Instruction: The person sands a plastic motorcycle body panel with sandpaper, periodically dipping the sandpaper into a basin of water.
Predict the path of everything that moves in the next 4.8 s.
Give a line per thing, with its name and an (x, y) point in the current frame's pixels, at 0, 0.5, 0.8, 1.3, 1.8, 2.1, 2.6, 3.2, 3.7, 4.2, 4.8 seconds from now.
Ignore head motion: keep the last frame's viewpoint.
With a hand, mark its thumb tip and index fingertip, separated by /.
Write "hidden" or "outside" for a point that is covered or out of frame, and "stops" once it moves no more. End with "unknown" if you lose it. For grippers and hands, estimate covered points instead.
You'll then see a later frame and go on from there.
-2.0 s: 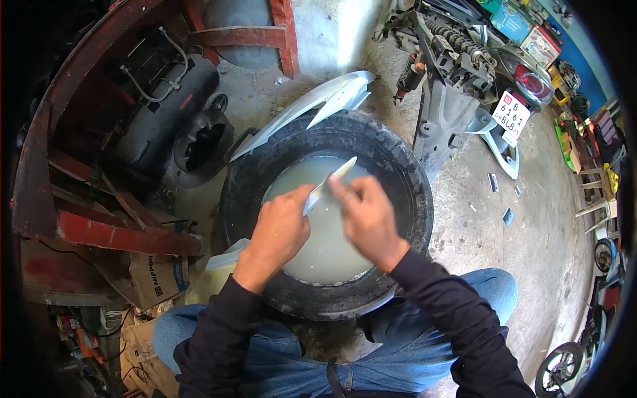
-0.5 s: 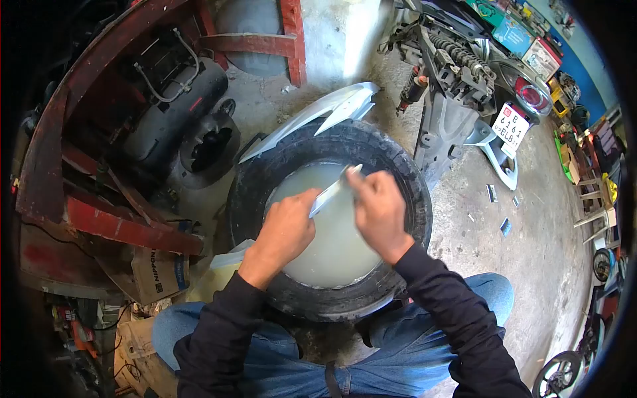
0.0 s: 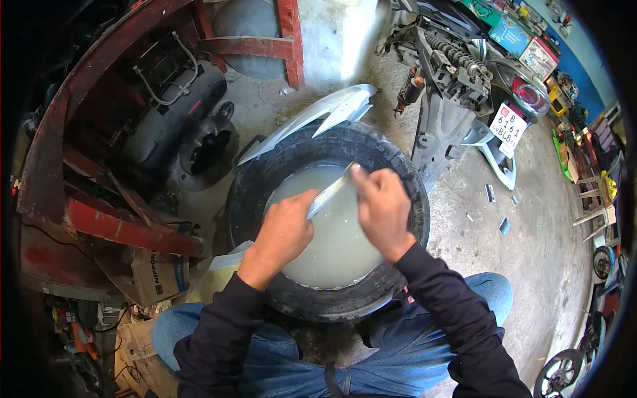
dark folded sandpaper: (353, 173) (350, 174) (353, 177) (354, 175) (356, 173) (343, 185) (344, 182) (360, 159) (345, 177) (343, 169) (352, 154)
right hand: (362, 192)/(354, 163) (356, 195)/(345, 168) (359, 195)/(351, 166) (362, 190)/(354, 164) (363, 187)/(358, 161) (348, 201)/(339, 178) (352, 198)/(345, 174) (358, 173)/(361, 153) (338, 173)/(344, 165) (342, 160)/(352, 173) (346, 145)/(360, 159)

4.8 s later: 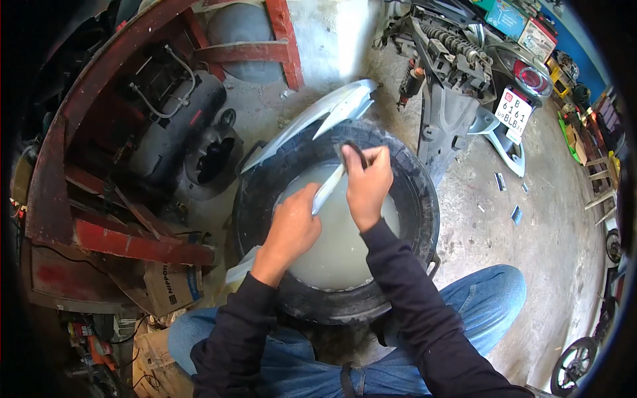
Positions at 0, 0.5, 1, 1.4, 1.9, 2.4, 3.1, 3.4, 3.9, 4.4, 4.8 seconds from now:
dark folded sandpaper: (353, 154) (354, 156) (352, 166) (355, 162) (372, 159) (366, 169) (367, 164) (360, 178) (360, 172) (366, 164) (368, 164)
right hand: (346, 145)/(362, 158) (344, 147)/(362, 161) (341, 152)/(362, 166) (345, 153)/(364, 166) (364, 147)/(371, 154) (350, 161)/(360, 168) (347, 157)/(364, 169) (338, 172)/(360, 182) (345, 160)/(364, 168) (345, 161)/(367, 168) (342, 164)/(364, 172)

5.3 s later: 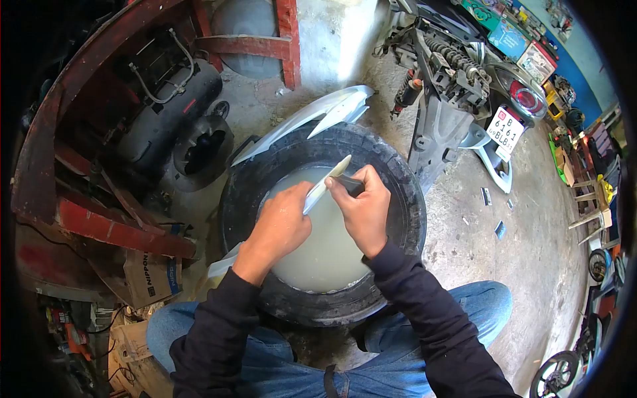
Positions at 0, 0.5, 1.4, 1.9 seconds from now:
dark folded sandpaper: (349, 185) (360, 169) (349, 199) (347, 206)
left hand: (297, 211)/(311, 188) (297, 210)/(312, 187) (320, 203)/(309, 191) (318, 201)/(315, 181)
right hand: (334, 169)/(356, 181) (341, 160)/(361, 172) (347, 192)/(341, 186) (351, 201)/(347, 195)

